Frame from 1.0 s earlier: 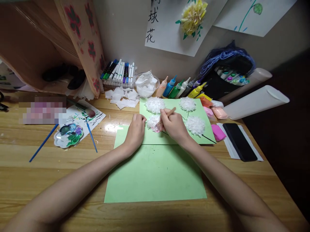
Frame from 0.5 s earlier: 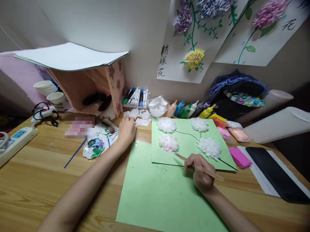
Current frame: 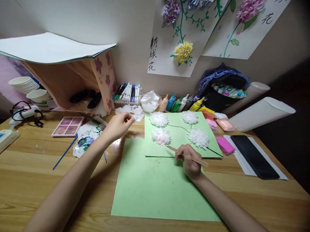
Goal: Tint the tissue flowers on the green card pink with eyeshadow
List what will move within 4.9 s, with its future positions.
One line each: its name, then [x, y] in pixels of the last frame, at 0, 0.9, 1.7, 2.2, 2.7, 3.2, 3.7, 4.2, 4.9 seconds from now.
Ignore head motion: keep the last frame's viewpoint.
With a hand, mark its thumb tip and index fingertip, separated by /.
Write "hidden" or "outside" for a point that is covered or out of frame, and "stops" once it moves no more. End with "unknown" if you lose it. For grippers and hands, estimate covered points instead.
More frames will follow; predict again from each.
wooden pointed craft stick: [187, 156] [175, 158] [176, 157] [177, 156] [175, 153] [172, 155] [172, 157] [169, 150] [169, 142]
small white tissue square: [131, 117] [163, 153] [158, 152] [158, 153] [160, 151] [157, 148] [158, 142] hidden hidden
left hand: [135, 118]/[133, 122] [163, 147]/[164, 150] [156, 148]/[157, 151] [156, 148]/[157, 151] [157, 147]/[158, 150] [154, 145]/[155, 148] [155, 138]/[156, 140] [145, 130]/[148, 130] [144, 132]/[149, 131]
right hand: [184, 148]/[178, 159] [166, 153]/[169, 155] [172, 151]/[169, 157] [172, 149]/[169, 156] [171, 146]/[167, 152] [168, 149]/[164, 155] [169, 152]/[166, 158] [164, 145]/[164, 151] [166, 137]/[167, 145]

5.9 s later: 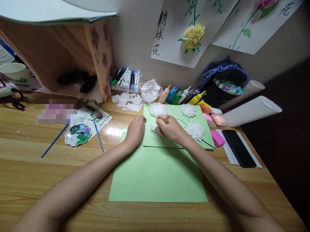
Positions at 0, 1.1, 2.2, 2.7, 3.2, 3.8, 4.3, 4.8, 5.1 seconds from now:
wooden pointed craft stick: [161, 122] [187, 148] [175, 148] [176, 146] [173, 148] [168, 136] [174, 141] [169, 139] [169, 126]
small white tissue square: hidden [142, 110] [161, 140] [160, 137] [159, 135] hidden hidden hidden hidden
left hand: [143, 122]/[147, 122] [139, 110]/[138, 108] [159, 138]/[157, 140] [155, 133]/[154, 136] [154, 133]/[153, 135] [147, 126]/[148, 129] stops
right hand: [159, 121]/[163, 128] [183, 140]/[180, 149] [170, 141]/[165, 146] [172, 139]/[167, 142] [170, 143]/[167, 148] [164, 129]/[165, 137] [172, 135]/[171, 143] [166, 133]/[165, 140] [165, 121]/[165, 130]

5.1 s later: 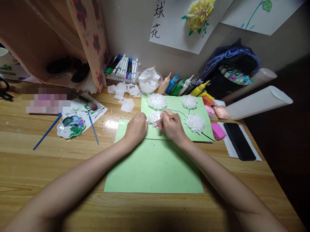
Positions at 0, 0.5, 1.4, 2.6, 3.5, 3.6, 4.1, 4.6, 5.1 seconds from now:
wooden pointed craft stick: [167, 118] [177, 123] [161, 116] [183, 141] [172, 138] [171, 138] [171, 135] [172, 139] [167, 137]
small white tissue square: hidden hidden hidden [127, 103] [154, 136] [154, 136] [157, 131] [157, 128] [156, 126]
left hand: [144, 120]/[146, 120] [144, 120]/[145, 120] [143, 120]/[145, 120] [126, 107]/[124, 106] [158, 136]/[157, 136] [158, 136]/[156, 137] [155, 127]/[156, 127] [154, 124]/[152, 125] [153, 122]/[152, 124]
right hand: [163, 113]/[162, 122] [170, 116]/[170, 126] [158, 114]/[158, 122] [180, 133]/[174, 141] [168, 133]/[164, 133] [167, 133]/[162, 132] [166, 130]/[162, 129] [168, 134]/[164, 134] [164, 133]/[159, 134]

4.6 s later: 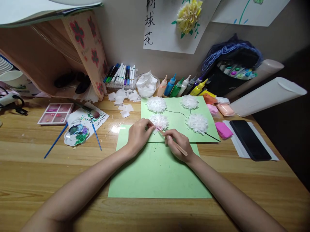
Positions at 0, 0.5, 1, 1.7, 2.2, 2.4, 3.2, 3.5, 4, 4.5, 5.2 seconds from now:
wooden pointed craft stick: [172, 142] [168, 140] [164, 121] [167, 132] [166, 125] [167, 127] [162, 120] [185, 137] [185, 142] [186, 142] [184, 138]
small white tissue square: hidden hidden hidden hidden hidden hidden hidden hidden hidden [132, 113] [166, 138]
left hand: [154, 127]/[152, 128] [153, 126]/[152, 127] [152, 127]/[152, 127] [151, 126]/[151, 127] [152, 126]/[152, 127] [150, 126]/[151, 127] [147, 123]/[148, 125] [146, 125]/[148, 128] [119, 111]/[116, 111] [134, 112]/[129, 112] [170, 138]/[164, 133]
right hand: [168, 137]/[164, 137] [165, 136]/[160, 137] [161, 120]/[163, 126] [164, 128]/[164, 135] [161, 122]/[162, 128] [163, 125]/[163, 131] [160, 119]/[161, 125] [180, 133]/[183, 140] [180, 138]/[184, 144] [181, 138]/[184, 144] [170, 141]/[177, 140]

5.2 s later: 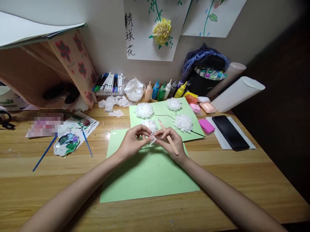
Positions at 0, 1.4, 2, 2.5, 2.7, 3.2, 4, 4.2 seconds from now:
wooden pointed craft stick: [169, 137] [171, 136] [173, 144] [165, 142] [169, 147] [163, 145] [154, 124] [151, 119]
left hand: [155, 138]/[151, 134] [152, 136]/[149, 133] [158, 139]/[156, 143] [150, 142]/[149, 145] [146, 138]/[146, 140] [146, 133]/[144, 137] [130, 135]/[137, 131] [131, 135]/[138, 131]
right hand: [156, 141]/[163, 139] [159, 137]/[167, 137] [163, 145]/[165, 151] [156, 144]/[160, 145] [163, 140]/[158, 142] [160, 141]/[157, 146] [151, 123]/[152, 128] [148, 121]/[150, 126]

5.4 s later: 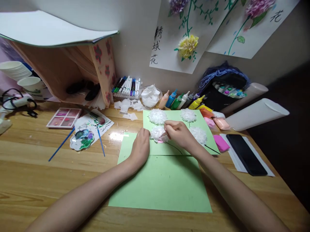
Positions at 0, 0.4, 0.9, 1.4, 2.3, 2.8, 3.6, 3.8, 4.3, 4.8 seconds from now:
wooden pointed craft stick: [170, 130] [193, 149] [192, 152] [189, 156] [178, 153] [175, 143] [182, 141] [179, 147] [175, 134] [180, 137]
small white tissue square: hidden [134, 116] [135, 114] [164, 138] [162, 137] hidden hidden hidden hidden hidden
left hand: [144, 140]/[151, 138] [131, 116]/[132, 117] [132, 110]/[131, 112] [166, 136]/[163, 132] [158, 128]/[158, 130] [144, 122]/[148, 124] stops
right hand: [168, 127]/[171, 134] [187, 144]/[184, 149] [188, 147]/[185, 153] [186, 150]/[183, 157] [174, 147]/[173, 154] [172, 138]/[172, 145] [178, 139]/[177, 144] [175, 142]/[173, 148] [170, 132]/[172, 138] [175, 134]/[174, 140]

